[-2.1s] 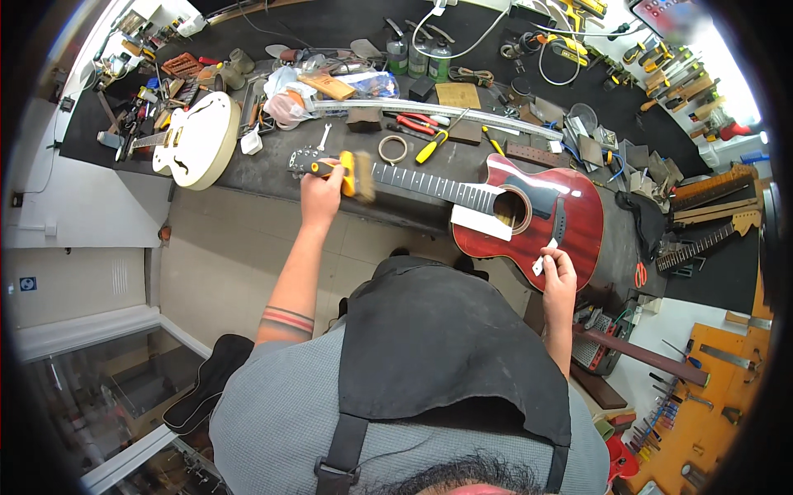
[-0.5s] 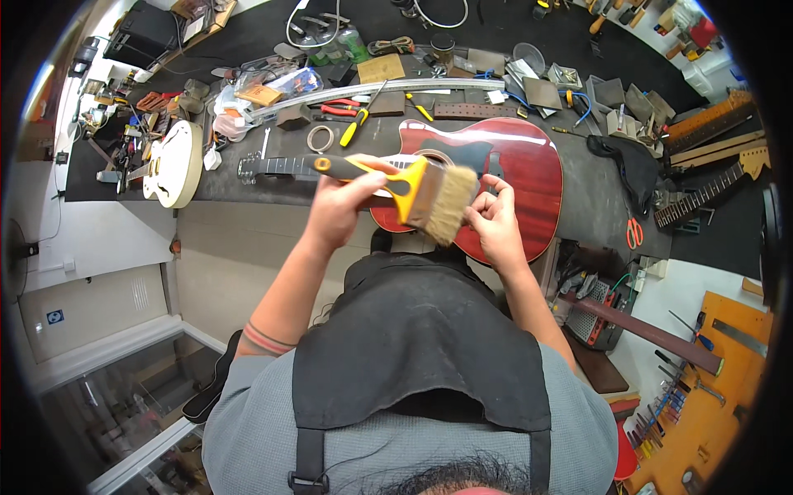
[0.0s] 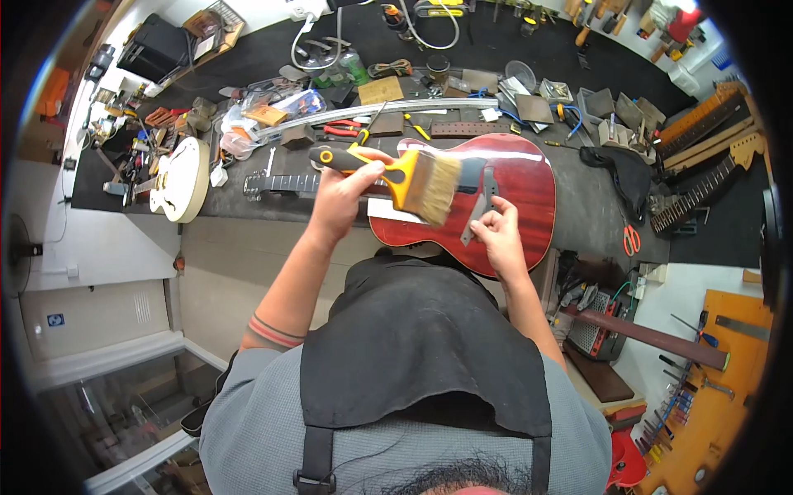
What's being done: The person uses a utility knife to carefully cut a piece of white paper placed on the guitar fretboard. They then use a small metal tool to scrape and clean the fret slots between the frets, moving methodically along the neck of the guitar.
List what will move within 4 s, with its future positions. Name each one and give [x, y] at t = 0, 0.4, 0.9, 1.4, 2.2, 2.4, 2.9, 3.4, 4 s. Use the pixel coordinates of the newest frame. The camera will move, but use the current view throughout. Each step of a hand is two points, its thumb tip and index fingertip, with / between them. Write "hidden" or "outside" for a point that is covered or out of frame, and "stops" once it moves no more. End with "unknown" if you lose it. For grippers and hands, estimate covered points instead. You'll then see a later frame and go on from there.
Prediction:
yellow-handled paintbrush: [394, 177] [287, 141] [294, 150] [287, 154] hidden hidden hidden hidden hidden
flat metal scraper blade: [478, 217] [509, 236] [490, 265] [433, 224] [427, 201] [404, 191] [393, 182] stops
left hand: [376, 164]/[386, 158] [296, 142]/[298, 130] [322, 146]/[329, 134] [407, 224]/[409, 197] [424, 219]/[420, 214] [404, 206]/[401, 204] [393, 198]/[389, 194] stops
right hand: [474, 221]/[491, 200] [507, 237]/[514, 227] [488, 269]/[489, 268] [439, 232]/[445, 228] [443, 195]/[427, 185] [432, 170]/[414, 161] [404, 172]/[386, 164] [400, 175]/[391, 171] [403, 175]/[395, 171]

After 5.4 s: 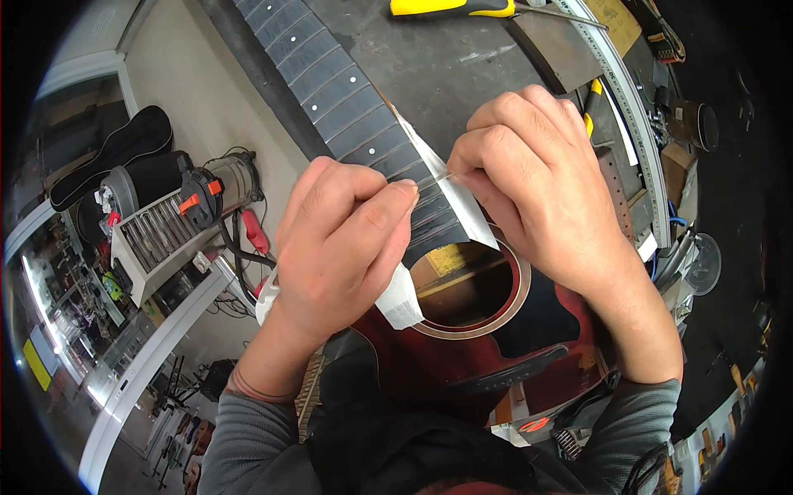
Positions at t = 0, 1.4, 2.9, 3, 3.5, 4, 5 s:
flat metal scraper blade: [434, 183] [433, 207] [422, 201] [428, 211] [410, 198] [414, 207] [413, 213]
left hand: [395, 202]/[409, 187] [399, 218]/[408, 204] [390, 218]/[398, 203] [391, 223]/[399, 209] [376, 217]/[381, 202] [380, 224]/[386, 210] [380, 226]/[383, 217]
right hand: [473, 180]/[471, 164] [471, 201]/[464, 187] [462, 197]/[453, 181] [466, 203]/[455, 188] [455, 194]/[440, 178] [455, 205]/[440, 189] [452, 208]/[443, 192]

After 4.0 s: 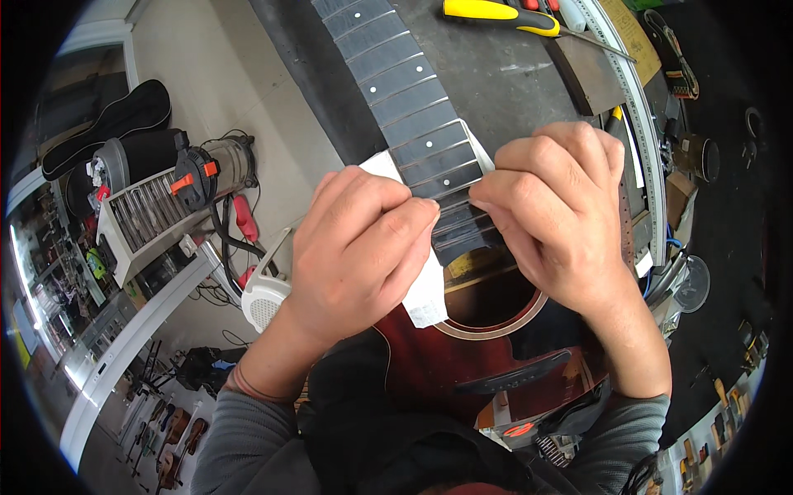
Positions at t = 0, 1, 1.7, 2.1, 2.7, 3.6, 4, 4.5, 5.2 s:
flat metal scraper blade: [455, 205] [452, 211] [452, 214] [439, 206] [440, 203] [440, 217] [440, 224] [438, 223] [437, 217]
left hand: [413, 219]/[429, 206] [413, 222]/[425, 212] [407, 225]/[418, 214] [400, 217]/[411, 206] [404, 218]/[416, 206] [402, 225]/[415, 216] [400, 230]/[414, 222] [404, 234]/[414, 221] [399, 230]/[411, 216]
right hand: [492, 208]/[486, 191] [487, 211]/[487, 194] [493, 211]/[488, 193] [478, 207]/[472, 188] [475, 208]/[474, 189] [469, 217]/[471, 200] [470, 222]/[470, 205] [470, 223]/[470, 205] [470, 216]/[467, 201]

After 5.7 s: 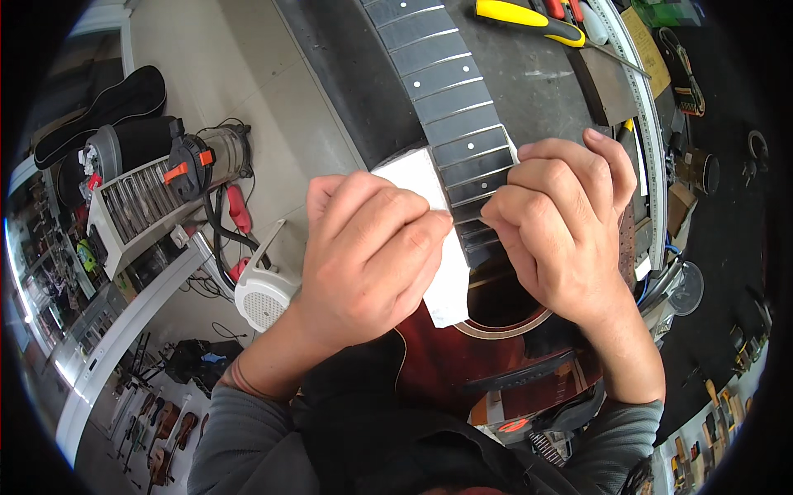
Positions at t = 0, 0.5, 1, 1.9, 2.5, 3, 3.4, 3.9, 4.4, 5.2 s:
flat metal scraper blade: [467, 222] [469, 230] [507, 200] [502, 192] [504, 192] [510, 188] [516, 202] [505, 202] [502, 191] [502, 212]
left hand: [424, 230]/[443, 219] [427, 240]/[445, 227] [440, 215]/[460, 207] [462, 212]/[481, 197] [460, 202]/[489, 198] [468, 199]/[489, 195] [472, 210]/[497, 204] [460, 209]/[487, 203] [459, 200]/[484, 198] [459, 212]/[480, 213]
right hand: [496, 219]/[499, 206] [498, 227]/[499, 212] [541, 198]/[550, 170] [530, 196]/[535, 177] [533, 196]/[535, 177] [535, 192]/[540, 174] [540, 204]/[547, 186] [533, 207]/[543, 187] [528, 194]/[538, 178] [526, 209]/[533, 193]

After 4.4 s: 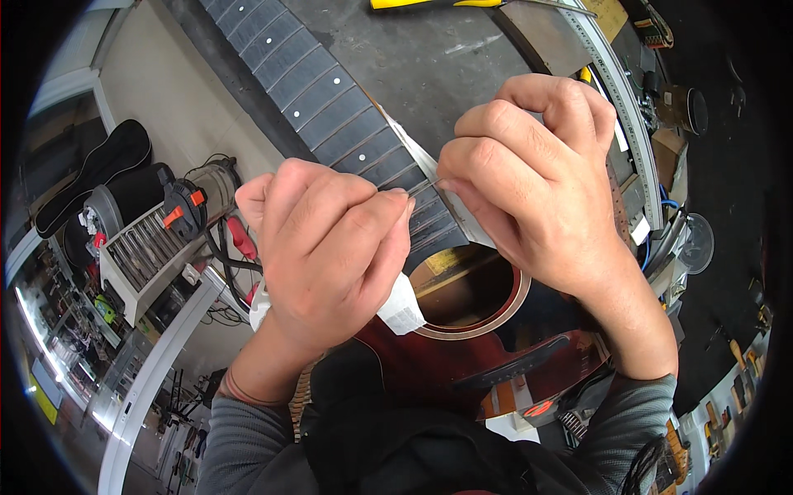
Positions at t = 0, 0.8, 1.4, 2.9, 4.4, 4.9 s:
flat metal scraper blade: [425, 191] [431, 212] [422, 212] [403, 201] [410, 221] [401, 208]
left hand: [387, 208]/[399, 205] [390, 221]/[400, 220] [385, 226]/[393, 222] [373, 218]/[376, 220] [377, 228]/[383, 229] [373, 222]/[379, 222]
right hand: [461, 185]/[459, 167] [463, 202]/[458, 186] [459, 204]/[451, 187] [443, 196]/[437, 181] [443, 216]/[437, 196] [432, 206]/[430, 185]

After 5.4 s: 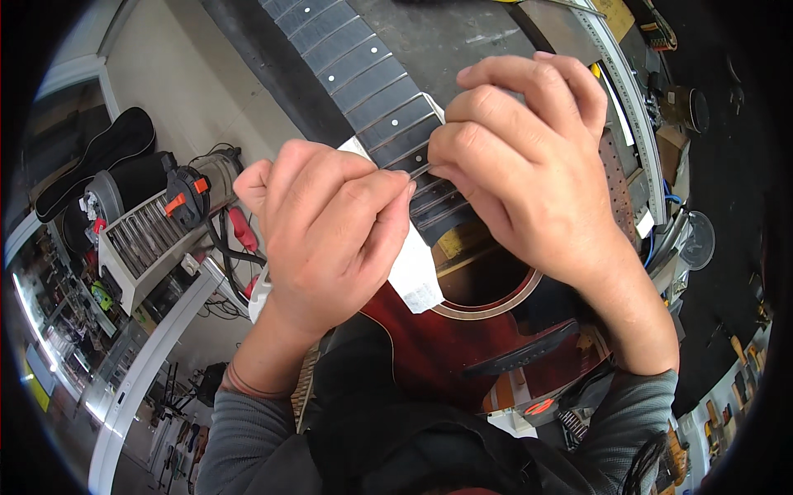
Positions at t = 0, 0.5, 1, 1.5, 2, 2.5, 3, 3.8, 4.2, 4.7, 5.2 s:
flat metal scraper blade: [420, 173] [420, 194] [416, 186] [416, 178] [415, 204] [416, 206] [404, 188] [393, 114] [454, 192] [461, 175] [461, 183]
left hand: [388, 187]/[396, 183] [385, 204]/[396, 202] [383, 202]/[394, 198] [379, 193]/[392, 190] [380, 212]/[389, 209] [381, 213]/[389, 210] [373, 200]/[378, 199] [340, 181]/[338, 179] [385, 216]/[399, 214] [418, 195]/[435, 182] [429, 198]/[438, 189]
right hand: [454, 167]/[454, 150] [455, 189]/[449, 170] [450, 184]/[446, 168] [454, 172]/[450, 158] [447, 195]/[447, 181] [445, 194]/[442, 183] [438, 183]/[436, 172] [538, 95]/[530, 44] [505, 180]/[499, 150] [495, 173]/[491, 152] [494, 186]/[496, 163]

